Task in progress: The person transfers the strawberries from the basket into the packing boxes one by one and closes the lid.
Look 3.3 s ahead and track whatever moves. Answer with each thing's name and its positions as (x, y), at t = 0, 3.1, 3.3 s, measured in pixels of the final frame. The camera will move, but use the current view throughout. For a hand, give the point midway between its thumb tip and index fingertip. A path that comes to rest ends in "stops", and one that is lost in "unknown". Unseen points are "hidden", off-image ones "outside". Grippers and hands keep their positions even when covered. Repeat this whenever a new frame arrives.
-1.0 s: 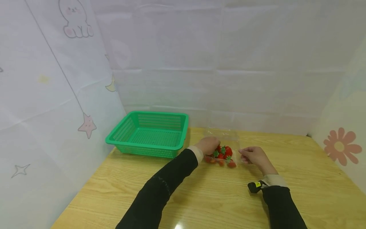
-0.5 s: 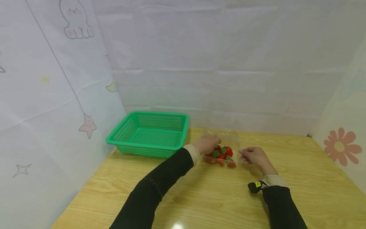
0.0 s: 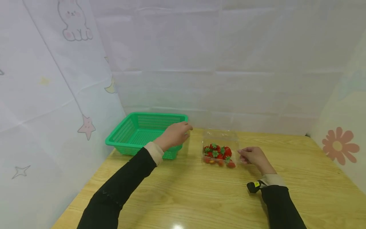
left hand: (195, 134) (135, 139) unknown

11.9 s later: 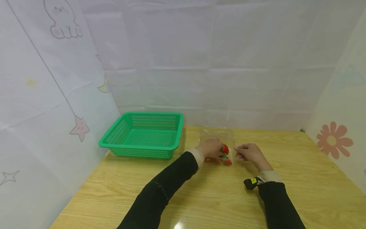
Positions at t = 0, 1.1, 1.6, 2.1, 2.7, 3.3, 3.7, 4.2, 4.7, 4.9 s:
red strawberry: (222, 151) (214, 152) stops
left hand: (226, 155) (212, 138) (203, 141) (205, 145) (205, 146) (206, 146) (205, 147) (205, 146) stops
right hand: (239, 150) (239, 150) (239, 150) (240, 149) (243, 137) (236, 140) (237, 137) (240, 132) (244, 136) (243, 142)

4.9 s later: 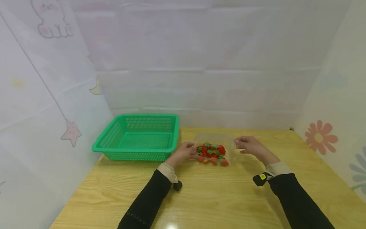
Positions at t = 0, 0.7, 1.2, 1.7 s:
right hand: (238, 141) (239, 151) (239, 152) unknown

